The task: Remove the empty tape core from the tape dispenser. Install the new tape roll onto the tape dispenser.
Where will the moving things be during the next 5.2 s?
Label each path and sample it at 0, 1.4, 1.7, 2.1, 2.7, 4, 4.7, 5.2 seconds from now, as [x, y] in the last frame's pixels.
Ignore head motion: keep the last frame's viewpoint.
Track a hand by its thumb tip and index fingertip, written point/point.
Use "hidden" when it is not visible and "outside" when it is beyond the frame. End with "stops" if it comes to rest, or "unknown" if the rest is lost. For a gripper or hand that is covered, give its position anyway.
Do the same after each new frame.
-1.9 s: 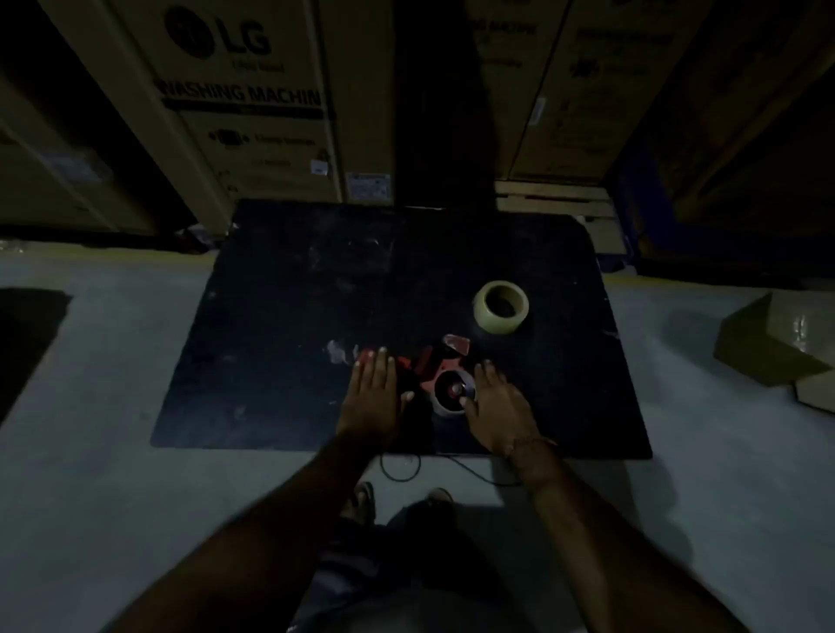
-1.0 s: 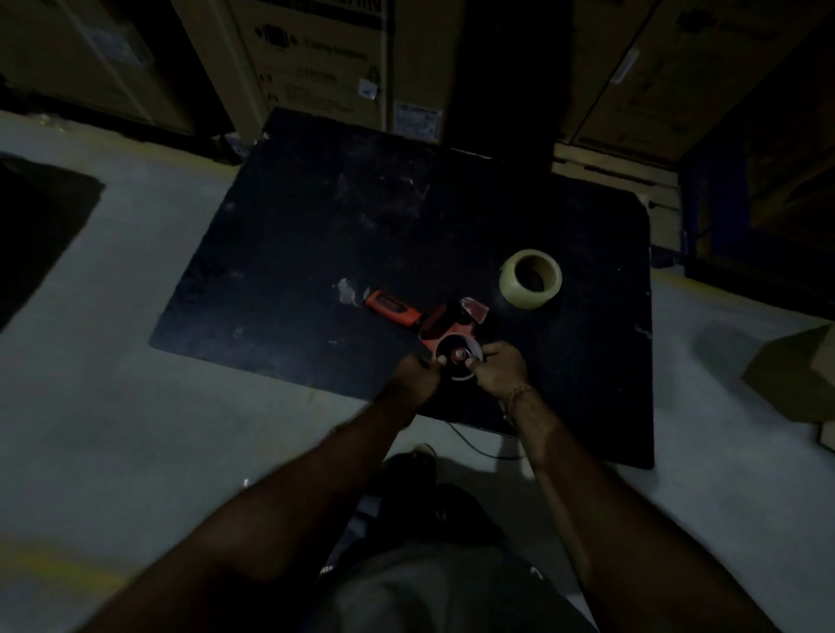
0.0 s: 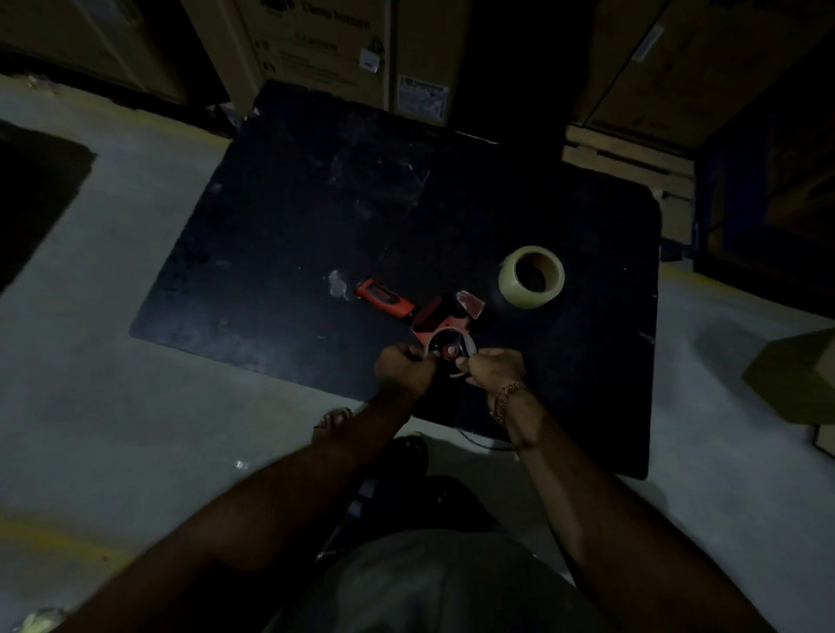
empty cardboard tape core: [451, 351] [453, 351] [453, 350] [454, 350] [457, 350] [448, 322] [347, 245] [318, 229]
left hand: [434, 355]/[424, 364] [437, 354]/[425, 358] [441, 355]/[427, 361] [444, 355]/[427, 361] [452, 353]/[429, 358] [435, 305]/[417, 324] [333, 254]/[338, 252] [314, 255]/[307, 241]
right hand: [455, 362]/[464, 364] [455, 363]/[467, 365] [456, 361]/[469, 362] [456, 361]/[468, 356] [459, 359]/[472, 358] [464, 309]/[469, 348] [361, 230]/[365, 254] [327, 240]/[338, 240]

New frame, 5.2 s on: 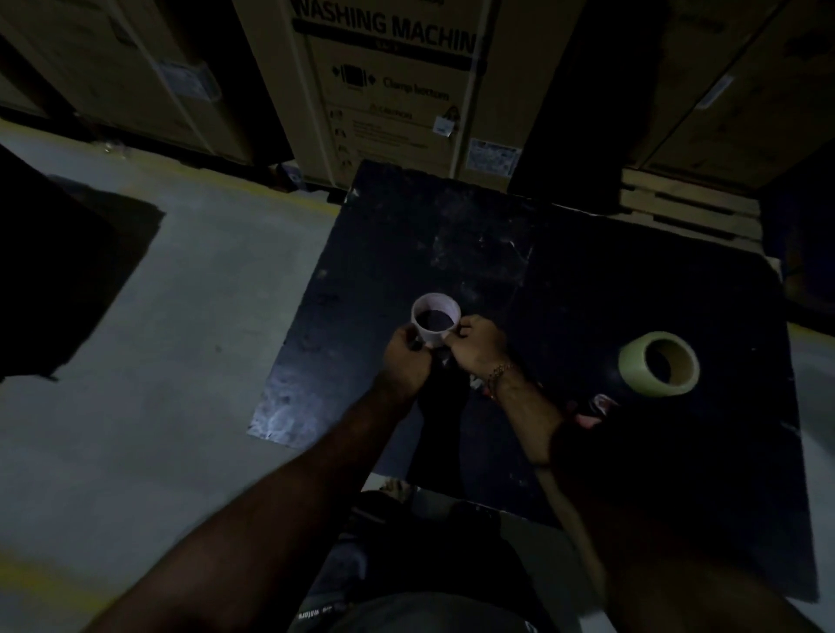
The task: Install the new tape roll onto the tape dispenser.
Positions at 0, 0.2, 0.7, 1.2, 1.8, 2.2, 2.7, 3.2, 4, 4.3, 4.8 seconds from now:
yellowish clear tape roll: [659, 364] [659, 364] [659, 364] [661, 362] [694, 394] [704, 399] [684, 388] [662, 382] [650, 371] [652, 374] [648, 367]
left hand: [436, 350]/[425, 333] [424, 359]/[416, 340] [421, 346]/[400, 339] [485, 379]/[494, 377] [594, 383]/[593, 380] [722, 398]/[700, 374] [679, 362]/[676, 364] [637, 348]/[637, 355] [610, 311]/[623, 324] [650, 331]/[631, 340] [623, 320]/[609, 336]
right hand: [447, 332]/[454, 329] [453, 335]/[456, 334] [594, 373]/[592, 362] [642, 383]/[651, 359] [725, 405]/[723, 395] [757, 420]/[745, 396] [737, 408]/[723, 382] [706, 394]/[690, 387] [694, 375]/[682, 373] [694, 374]/[684, 376] [687, 368]/[670, 367]

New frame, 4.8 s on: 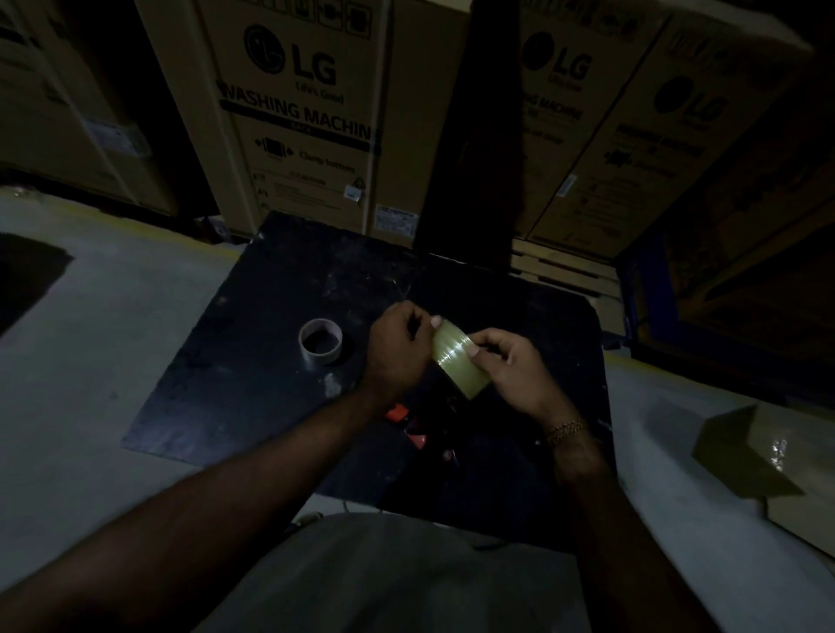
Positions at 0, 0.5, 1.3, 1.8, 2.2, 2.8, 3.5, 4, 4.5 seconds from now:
yellowish clear tape roll: [461, 358] [459, 360] [456, 365] [454, 368] [453, 373] [448, 374] [438, 372] [412, 367] [414, 373]
left hand: [432, 317]/[425, 330] [416, 307]/[410, 321] [424, 308]/[416, 332] [408, 320]/[415, 347] [403, 327]/[409, 353] [358, 309]/[397, 338] [414, 384]/[408, 354] [418, 391]/[393, 355] [416, 398]/[394, 357]
right hand: [467, 346]/[459, 347] [479, 346]/[465, 346] [478, 337]/[475, 360] [475, 341]/[463, 358] [472, 343]/[459, 360] [484, 347]/[459, 354] [489, 340]/[464, 341] [415, 363]/[439, 351] [462, 342]/[457, 350]

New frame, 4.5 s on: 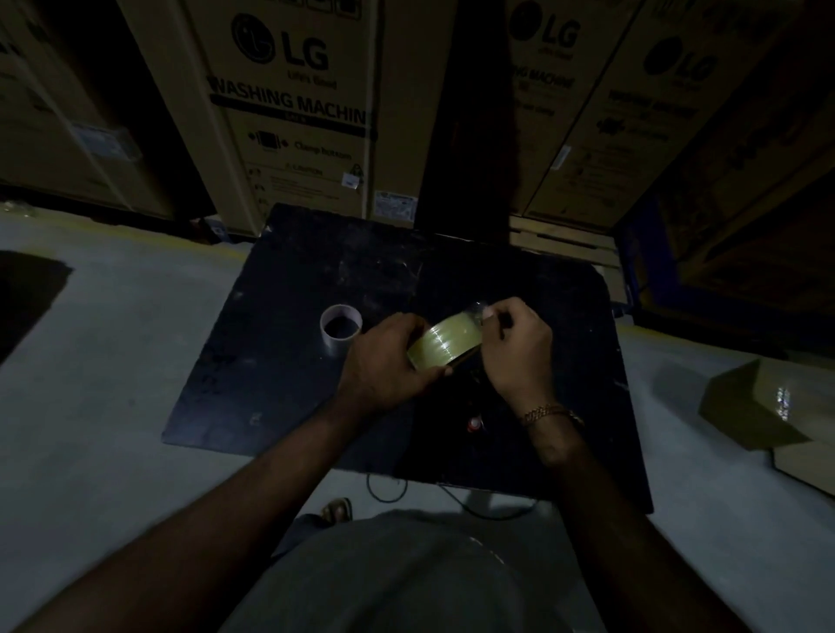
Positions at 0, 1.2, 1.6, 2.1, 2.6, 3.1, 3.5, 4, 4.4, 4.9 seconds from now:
yellowish clear tape roll: [446, 343] [450, 372] [472, 370] [465, 373] [463, 362] [498, 403] [485, 431] [472, 423] stops
left hand: [451, 366]/[425, 331] [457, 364]/[437, 375] [486, 375]/[462, 374] [470, 408]/[464, 377] [461, 406]/[467, 387] [427, 422]/[425, 408] [441, 415]/[435, 413] [443, 429]/[443, 424] [446, 432]/[444, 428] [451, 425]/[441, 431]
right hand: [491, 310]/[486, 318] [502, 332]/[499, 337] [517, 328]/[511, 333] [520, 356]/[518, 362] [484, 362]/[505, 353] [515, 402]/[531, 395] [500, 426]/[517, 422] [489, 424]/[504, 425] stops

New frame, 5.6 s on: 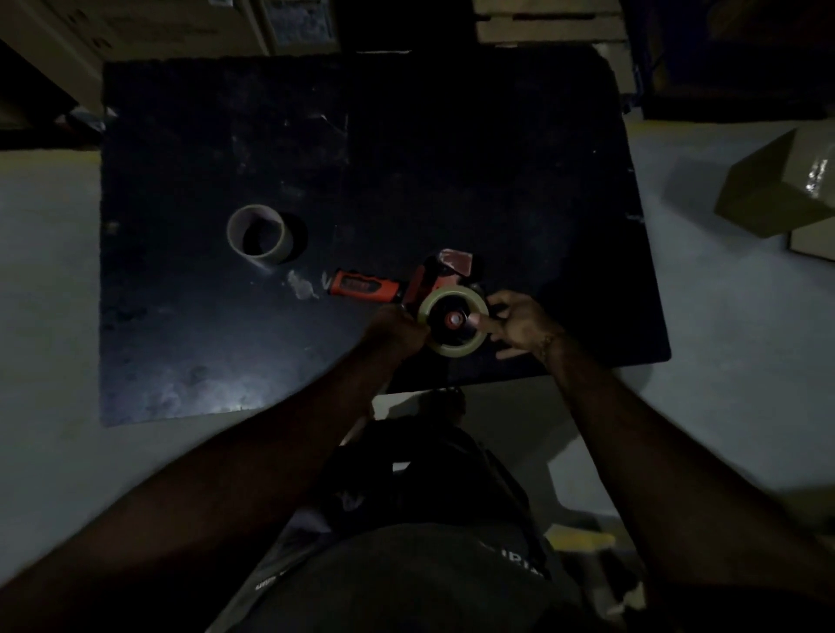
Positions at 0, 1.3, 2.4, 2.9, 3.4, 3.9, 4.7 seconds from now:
yellowish clear tape roll: [454, 320] [450, 258] [423, 243] [416, 240] [400, 234] [399, 237] [406, 256]
red and black tape dispenser: [416, 292] [386, 247] [353, 238] [341, 240] [321, 248] [321, 245] [328, 261]
left hand: [412, 318]/[403, 331] [438, 269]/[399, 260] [404, 258]/[345, 248] [396, 260]/[335, 253] [380, 260]/[317, 248] [379, 260]/[317, 261] [387, 277]/[329, 272]
right hand: [469, 315]/[480, 309] [461, 166]/[474, 208] [490, 148]/[487, 187] [487, 166]/[470, 187] [467, 175]/[453, 164] [440, 183]/[441, 173] [467, 197]/[467, 183]

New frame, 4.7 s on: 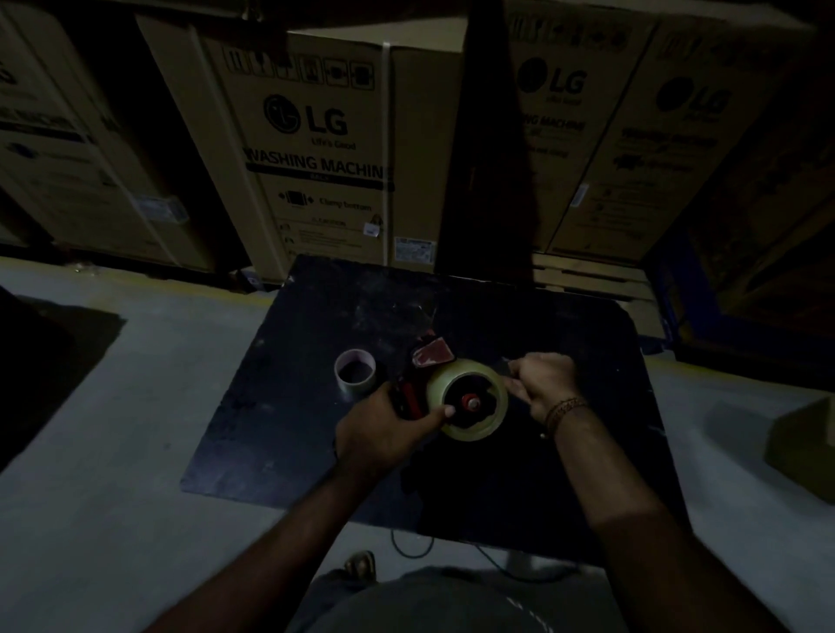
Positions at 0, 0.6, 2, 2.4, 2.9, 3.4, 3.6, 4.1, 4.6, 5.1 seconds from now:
yellowish clear tape roll: [467, 399] [457, 405] [457, 372] [456, 381] [457, 385] [454, 391] [453, 389] [465, 387] [464, 393] [477, 400]
red and black tape dispenser: [416, 389] [407, 398] [405, 377] [407, 382] [404, 380] [402, 379] [401, 375] [415, 363] [422, 366] [435, 369]
left hand: [456, 404]/[412, 398] [445, 414]/[406, 404] [435, 378]/[422, 395] [445, 398]/[425, 395] [434, 385]/[419, 399] [433, 395]/[414, 403] [428, 385]/[404, 406] [404, 326]/[399, 383] [413, 332]/[388, 373] [410, 335]/[412, 335]
right hand: [514, 372]/[515, 363] [510, 376]/[503, 370] [484, 352]/[478, 346] [477, 354]/[469, 342] [461, 347]/[464, 330] [457, 354]/[462, 328] [454, 355]/[456, 329] [430, 315]/[427, 310] [437, 320]/[432, 324] [459, 323]/[449, 334]

